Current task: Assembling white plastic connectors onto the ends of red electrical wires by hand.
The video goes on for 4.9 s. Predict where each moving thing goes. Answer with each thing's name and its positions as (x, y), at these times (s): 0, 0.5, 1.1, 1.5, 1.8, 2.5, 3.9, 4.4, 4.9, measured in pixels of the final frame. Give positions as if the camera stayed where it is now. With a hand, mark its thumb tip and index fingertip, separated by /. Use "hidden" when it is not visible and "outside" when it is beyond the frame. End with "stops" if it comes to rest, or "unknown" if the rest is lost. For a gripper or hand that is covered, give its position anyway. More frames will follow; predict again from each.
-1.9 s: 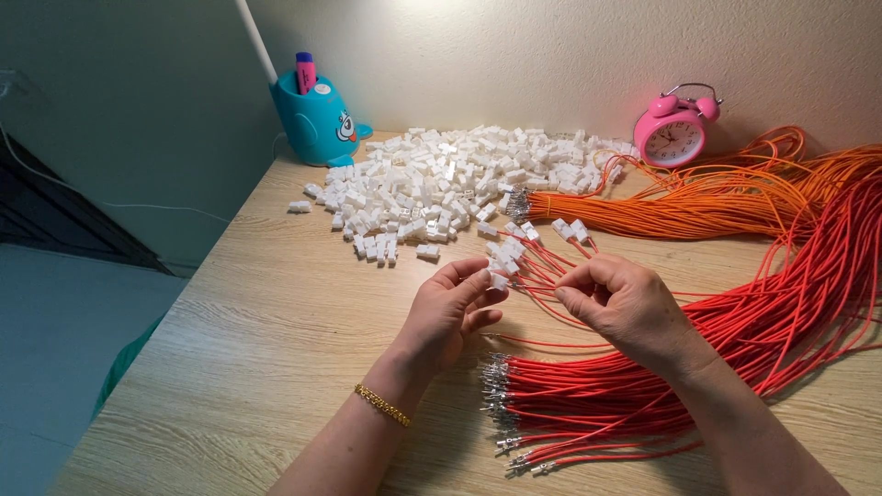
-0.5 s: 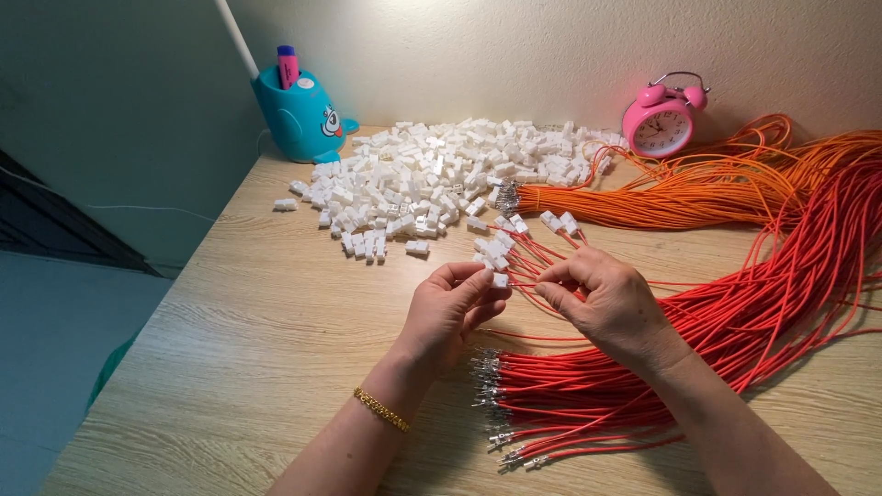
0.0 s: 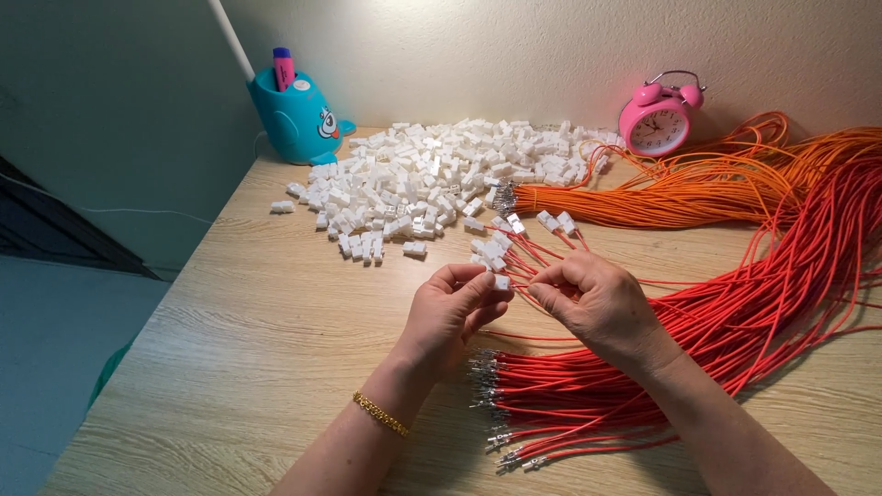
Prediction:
white plastic connector: (502, 282) (501, 282) (502, 282) (499, 281) (502, 281) (509, 283) (472, 263) (483, 268) (492, 273)
red wire with metal terminal: (524, 287) (524, 286) (521, 286) (524, 285) (524, 285) (524, 287) (535, 273) stops
left hand: (490, 273)/(483, 272) (490, 270)/(483, 270) (490, 270)/(481, 269) (488, 271)/(488, 267) (490, 272)/(490, 268) (499, 275)/(498, 267) (460, 259)/(462, 249) (472, 262)/(470, 257) (481, 269)/(478, 263)
right hand: (534, 286)/(532, 281) (531, 289)/(531, 284) (529, 291)/(531, 287) (534, 289)/(536, 286) (529, 293)/(531, 287) (525, 291)/(522, 284) (550, 276)/(549, 273) stops

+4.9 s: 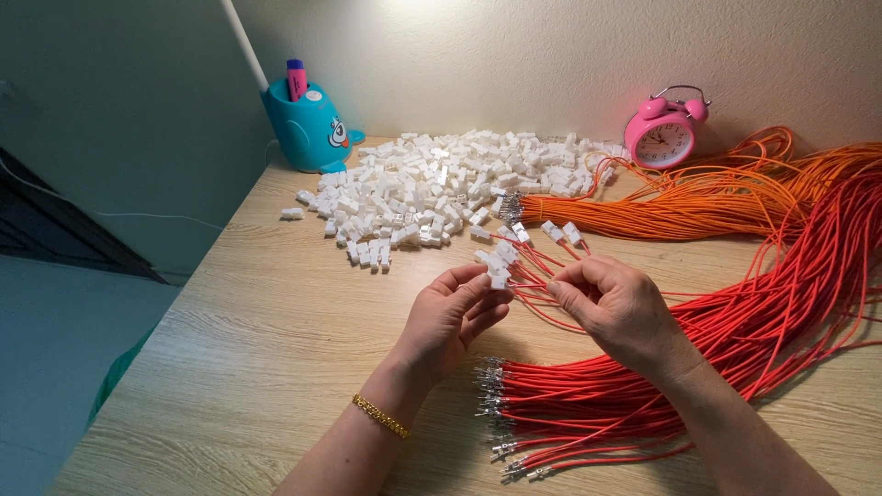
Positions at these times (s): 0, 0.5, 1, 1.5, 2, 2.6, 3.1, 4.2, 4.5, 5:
white plastic connector: (498, 281) (504, 286) (503, 286) (509, 288) (499, 279) (512, 290) (513, 290) (514, 292) (510, 286) (505, 284)
left hand: (487, 277)/(484, 271) (494, 281)/(491, 274) (493, 280)/(492, 276) (500, 280)/(497, 276) (489, 274)/(488, 270) (501, 283)/(499, 277) (502, 284)/(499, 275) (506, 285)/(502, 278) (499, 281)/(498, 277) (493, 282)/(493, 274)
right hand: (553, 285)/(551, 288) (548, 286)/(547, 286) (530, 291)/(531, 289) (530, 296)/(529, 292) (546, 293)/(543, 289) (540, 294)/(536, 292) (538, 300)/(537, 300) (536, 294)/(534, 293) (540, 294)/(540, 294) (548, 292)/(547, 294)

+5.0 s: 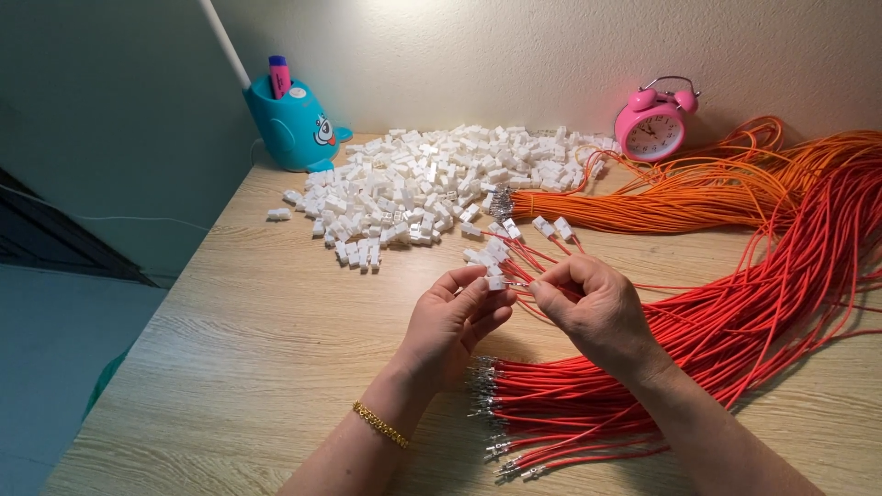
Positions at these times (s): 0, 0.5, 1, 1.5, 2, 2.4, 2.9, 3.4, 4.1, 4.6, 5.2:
white plastic connector: (496, 282) (502, 286) (501, 287) (501, 289) (502, 288) (507, 290) (503, 286) (487, 279) (520, 276) (535, 273) (535, 273)
red wire with metal terminal: (526, 287) (523, 289) (520, 290) (520, 293) (520, 293) (521, 292) (520, 290) (513, 295) (547, 266) (563, 258) (567, 261)
bunch of red wires with white connectors: (532, 256) (532, 256) (532, 256) (532, 256) (532, 256) (532, 256) (532, 256) (521, 259) (547, 250) (563, 243) (567, 245)
left hand: (484, 280)/(483, 272) (491, 281)/(488, 275) (491, 283)/(488, 274) (495, 286)/(492, 275) (497, 287)/(491, 277) (499, 288)/(494, 279) (493, 283)/(494, 275) (444, 260)/(446, 239) (464, 223)/(476, 210) (480, 203)/(496, 176) (459, 223)/(466, 215)
right hand: (539, 290)/(538, 292) (532, 295)/(531, 297) (529, 297)/(525, 299) (522, 301)/(522, 301) (526, 300)/(524, 302) (522, 301)/(522, 302) (529, 300)/(527, 301) (517, 318)/(520, 290) (565, 270)/(564, 269) (583, 268)/(578, 261) (587, 263)/(581, 265)

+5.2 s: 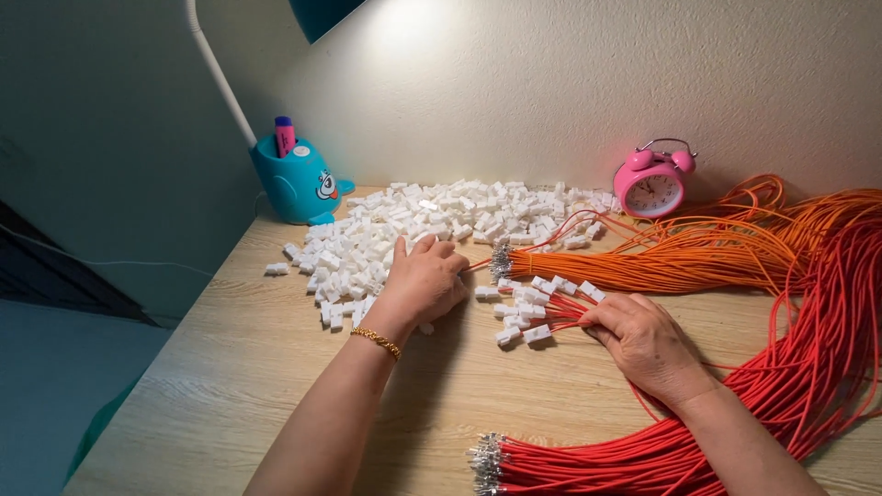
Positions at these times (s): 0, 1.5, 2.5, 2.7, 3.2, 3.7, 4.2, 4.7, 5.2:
white plastic connector: (536, 333) (496, 351) hidden hidden hidden hidden hidden hidden hidden
red wire with metal terminal: (568, 325) (540, 355) hidden hidden hidden hidden hidden hidden hidden
bunch of red wires with white connectors: (568, 309) (545, 326) stops
white plastic connector: hidden hidden (490, 345) (494, 347) (490, 346) (496, 341) (487, 339) (491, 340) (507, 353)
red wire with metal terminal: hidden (529, 449) (538, 346) (540, 356) (542, 355) (536, 358) stops
left hand: (457, 281)/(464, 271) (445, 343)/(445, 342) (514, 356)/(504, 329) (501, 353)/(502, 333) (497, 360)/(500, 323) (486, 342)/(499, 320) (483, 341)/(479, 321) (486, 346)/(490, 319) (492, 348)/(503, 327)
right hand: (589, 326)/(583, 327) (537, 449)/(551, 453) (548, 344)/(539, 351) (550, 351)/(539, 364) (553, 350)/(546, 360) (549, 361)/(543, 372) (558, 364)/(555, 381) (556, 366)/(553, 380) (553, 370)/(552, 380)

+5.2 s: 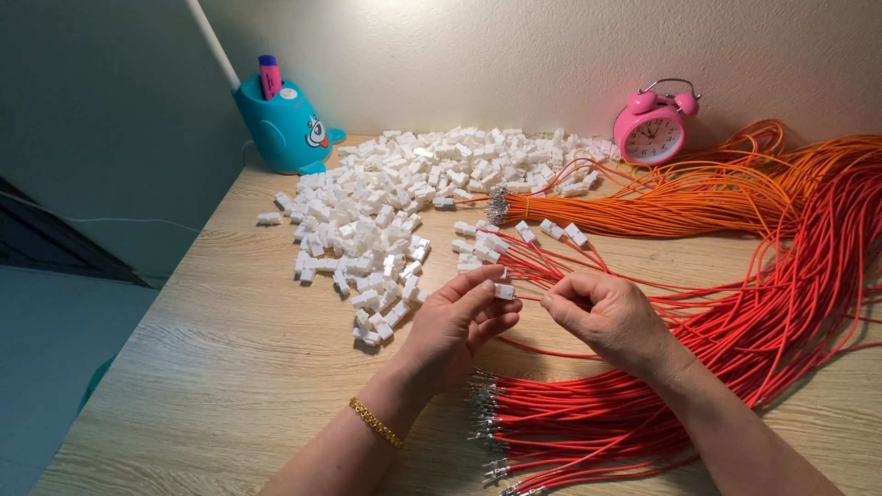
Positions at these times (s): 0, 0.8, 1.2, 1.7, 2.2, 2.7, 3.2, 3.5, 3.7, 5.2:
red wire with metal terminal: (533, 299) (566, 253) hidden hidden hidden hidden hidden hidden hidden hidden
white plastic connector: hidden hidden hidden hidden (486, 287) (484, 286) (490, 283) (495, 286) (500, 290) (506, 291)
red wire with metal terminal: (539, 351) (539, 351) (522, 346) (539, 298) (535, 292) (536, 296) (537, 295) (534, 296) stops
left hand: (490, 287)/(501, 268) (475, 277)/(468, 237) (418, 293)/(419, 274) (461, 279)/(464, 255) (483, 289)/(493, 265) (473, 276)/(478, 265) (478, 281)/(482, 266) (485, 285)/(488, 271) (491, 288)/(494, 275) (498, 291)/(499, 275)
right hand: (550, 308)/(548, 317) (577, 264)/(568, 257) (529, 343)/(534, 331) (544, 306)/(545, 313) (548, 296)/(542, 296) (551, 300)/(545, 299) (551, 299)/(549, 297) (546, 303)/(546, 299) (546, 295)/(541, 293) (533, 305)/(528, 302)

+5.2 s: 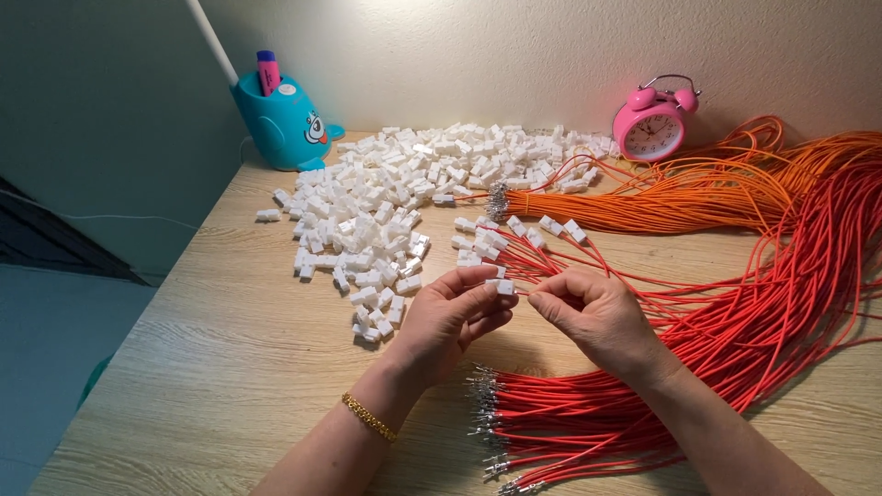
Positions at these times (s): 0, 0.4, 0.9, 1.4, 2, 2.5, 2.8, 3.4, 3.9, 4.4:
white plastic connector: (504, 287) (510, 292) (549, 228) hidden hidden hidden hidden hidden hidden hidden
red wire with metal terminal: (525, 292) (526, 293) (571, 249) hidden hidden hidden hidden hidden hidden hidden
red wire with metal terminal: hidden hidden hidden (516, 375) (535, 286) (532, 295) (534, 294) (535, 292) (533, 293) (527, 292)
left hand: (496, 287)/(497, 271) (503, 291)/(506, 274) (417, 273)/(423, 254) (444, 287)/(444, 283) (468, 275)/(482, 262) (468, 269)/(479, 255) (468, 273)/(475, 255) (474, 286)/(478, 263) (476, 285)/(480, 266) (478, 288)/(482, 270)
right hand: (531, 300)/(526, 298) (531, 297)/(527, 294) (563, 280)/(560, 264) (531, 373)/(543, 379) (550, 287)/(544, 286) (551, 298)/(545, 300) (552, 301)/(548, 300) (550, 298)/(548, 298) (548, 299)/(545, 295) (537, 300)/(536, 297)

